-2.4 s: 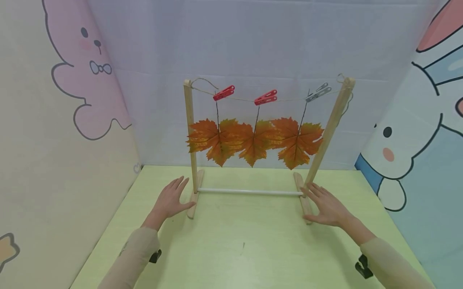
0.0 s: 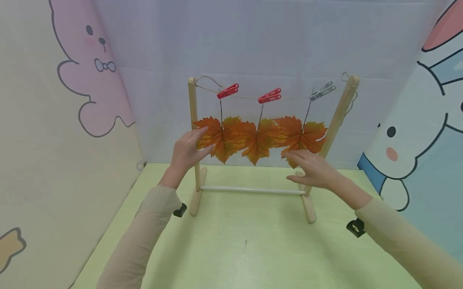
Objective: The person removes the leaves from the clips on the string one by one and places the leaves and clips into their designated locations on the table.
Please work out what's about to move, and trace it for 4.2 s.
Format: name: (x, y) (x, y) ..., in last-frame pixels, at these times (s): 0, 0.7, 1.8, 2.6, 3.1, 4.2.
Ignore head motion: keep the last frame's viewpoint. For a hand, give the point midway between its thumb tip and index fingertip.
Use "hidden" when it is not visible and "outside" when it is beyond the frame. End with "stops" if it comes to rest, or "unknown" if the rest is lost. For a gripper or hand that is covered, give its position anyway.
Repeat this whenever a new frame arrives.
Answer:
left hand: (209, 137) (215, 118) (221, 112) stops
right hand: (284, 168) (279, 159) (263, 139) (242, 103) (238, 88) (227, 87)

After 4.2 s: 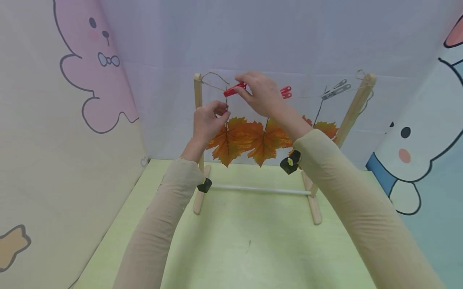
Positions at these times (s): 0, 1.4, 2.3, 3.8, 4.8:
orange maple leaf: (227, 140) (225, 144) (222, 150) (201, 175) (187, 193)
red clothespin: (234, 90) (234, 87) (237, 86) (261, 138) (282, 166)
left hand: (227, 109) (225, 114) (219, 121) (199, 147) (185, 165)
right hand: (234, 84) (234, 82) (239, 84) (264, 138) (285, 167)

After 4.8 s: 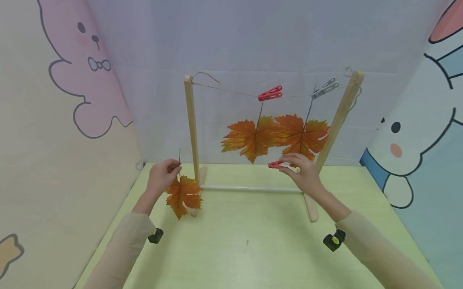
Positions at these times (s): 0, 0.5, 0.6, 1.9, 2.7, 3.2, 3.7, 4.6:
orange maple leaf: (182, 195) (176, 206) (175, 207) (167, 223) (167, 228) (164, 232) (162, 231) (156, 227)
red clothespin: (276, 165) (287, 178) (288, 180) (296, 201) (299, 210) (299, 213) (301, 215) (299, 217)
left hand: (180, 167) (175, 175) (174, 177) (170, 192) (173, 201) (173, 208) (175, 208) (175, 205)
right hand: (278, 166) (289, 180) (290, 181) (297, 202) (300, 210) (300, 213) (302, 216) (299, 217)

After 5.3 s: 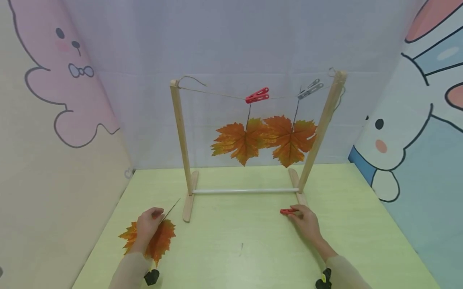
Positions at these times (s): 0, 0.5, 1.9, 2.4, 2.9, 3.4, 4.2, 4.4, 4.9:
left hand: (162, 213) (162, 217) (179, 208) (196, 194) (207, 181) (213, 167) (226, 142) (229, 136) (239, 120)
right hand: (289, 212) (286, 210) (290, 207) (291, 201) (289, 190) (288, 181) (280, 162) (278, 157) (274, 150)

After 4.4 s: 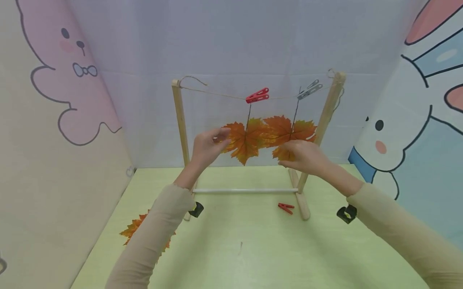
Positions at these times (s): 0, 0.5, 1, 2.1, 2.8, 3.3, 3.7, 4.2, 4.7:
left hand: (229, 136) (239, 119) (243, 110) (248, 114) (251, 116) (250, 116) (250, 116) (249, 116) (247, 120)
right hand: (278, 157) (274, 149) (273, 145) (264, 124) (267, 95) stops

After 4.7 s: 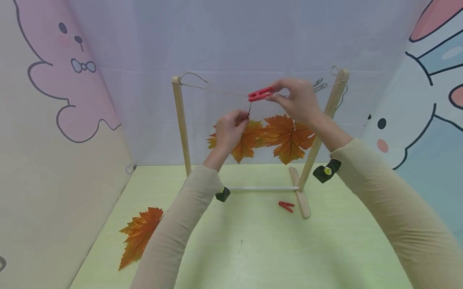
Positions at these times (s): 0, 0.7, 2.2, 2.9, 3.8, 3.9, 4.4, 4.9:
orange maple leaf: (244, 140) (241, 145) (225, 162) (215, 180) (206, 198) (205, 200) (205, 204) (203, 213)
red clothespin: (260, 94) (264, 86) (272, 108) (278, 123) (281, 149) (283, 152) (288, 162) (289, 174)
left hand: (249, 118) (244, 123) (229, 138) (222, 153) (213, 167) (213, 168) (212, 173) (210, 180)
right hand: (267, 93) (271, 85) (276, 107) (282, 124) (285, 151) (287, 154) (290, 165) (290, 175)

